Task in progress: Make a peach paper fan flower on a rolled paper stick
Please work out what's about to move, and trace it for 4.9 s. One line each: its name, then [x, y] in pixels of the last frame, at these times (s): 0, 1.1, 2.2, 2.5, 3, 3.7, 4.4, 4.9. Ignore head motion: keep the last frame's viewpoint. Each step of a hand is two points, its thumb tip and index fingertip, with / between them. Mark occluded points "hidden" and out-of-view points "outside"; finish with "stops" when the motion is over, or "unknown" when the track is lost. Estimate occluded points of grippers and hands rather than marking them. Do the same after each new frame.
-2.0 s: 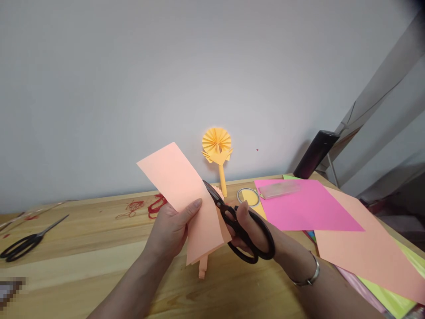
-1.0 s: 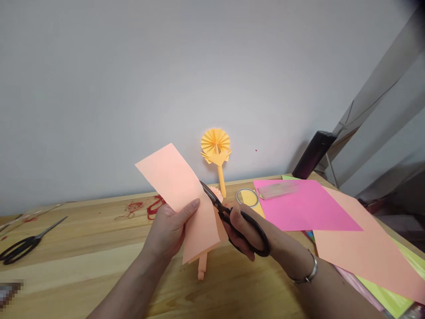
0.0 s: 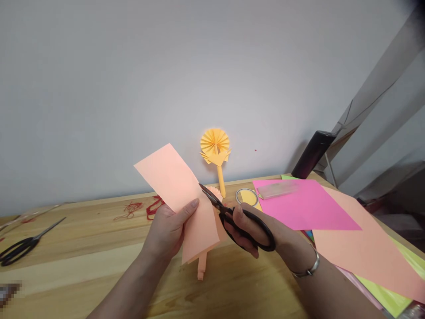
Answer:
folded peach paper sheet: [186, 193] [193, 197] stops
left hand: [198, 200]/[200, 192] [204, 204]/[208, 198] stops
right hand: [232, 208]/[247, 243] [239, 200]/[229, 237] [231, 205]/[244, 255] [229, 205]/[244, 254] [229, 205]/[245, 255] [231, 206]/[246, 245] [234, 206]/[240, 244] [229, 209]/[239, 244]

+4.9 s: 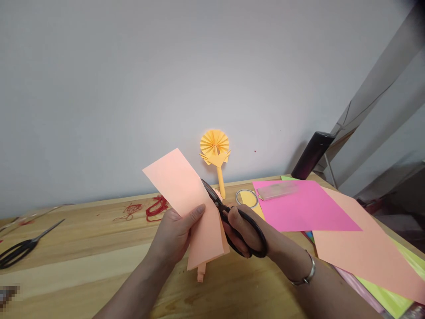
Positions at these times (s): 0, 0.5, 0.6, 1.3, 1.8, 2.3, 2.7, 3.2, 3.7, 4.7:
folded peach paper sheet: [192, 199] [193, 201] [193, 200] [194, 201] [195, 202] [195, 202] [195, 202] [197, 205] [193, 210] [192, 211]
left hand: [204, 205]/[206, 200] [205, 207]/[209, 203] [205, 208]/[209, 203] [206, 208]/[209, 202] [206, 208]/[210, 202] [206, 208]/[210, 204] [206, 209]/[210, 203] [206, 209]/[211, 200] [195, 199]/[202, 197] [193, 197]/[198, 193]

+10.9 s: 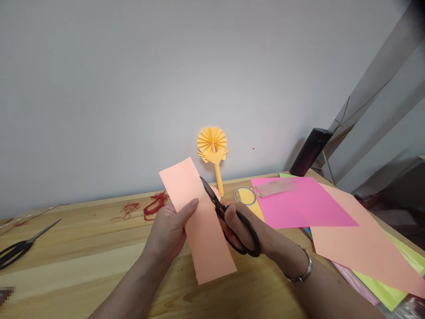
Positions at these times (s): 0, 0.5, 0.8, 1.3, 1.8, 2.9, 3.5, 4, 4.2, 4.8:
right hand: [223, 204]/[240, 231] [221, 207]/[235, 238] [221, 208]/[230, 238] [222, 209]/[231, 238] [222, 209]/[233, 238] [220, 209]/[233, 237] [222, 207]/[239, 230] [221, 206]/[240, 230] [223, 208]/[236, 236] [225, 204]/[233, 238]

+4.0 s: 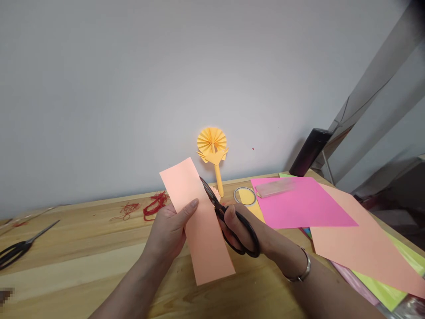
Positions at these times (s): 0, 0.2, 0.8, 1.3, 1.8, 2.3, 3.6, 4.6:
folded peach paper sheet: [197, 216] [197, 215] [199, 217] [200, 218] [200, 217] [201, 217] [202, 219] [204, 222]
right hand: [221, 206]/[239, 230] [222, 208]/[236, 236] [224, 204]/[233, 239] [227, 205]/[237, 244] [225, 206]/[235, 241] [226, 205]/[237, 238] [224, 206]/[234, 237] [226, 202]/[233, 236]

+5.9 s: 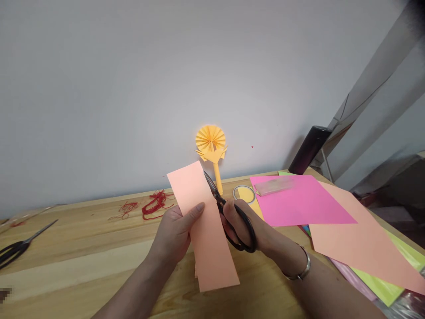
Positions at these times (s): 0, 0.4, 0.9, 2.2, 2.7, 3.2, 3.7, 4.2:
left hand: [204, 204]/[210, 200] [204, 205]/[210, 201] [207, 206]/[213, 199] [208, 206]/[214, 201] [208, 207]/[214, 203] [207, 205]/[214, 201] [208, 207]/[216, 202] [209, 209]/[219, 208]
right hand: [226, 200]/[234, 232] [225, 201]/[234, 234] [230, 199]/[235, 238] [228, 199]/[234, 237] [224, 203]/[231, 236] [213, 207]/[231, 233] [225, 197]/[236, 234] [226, 199]/[230, 238]

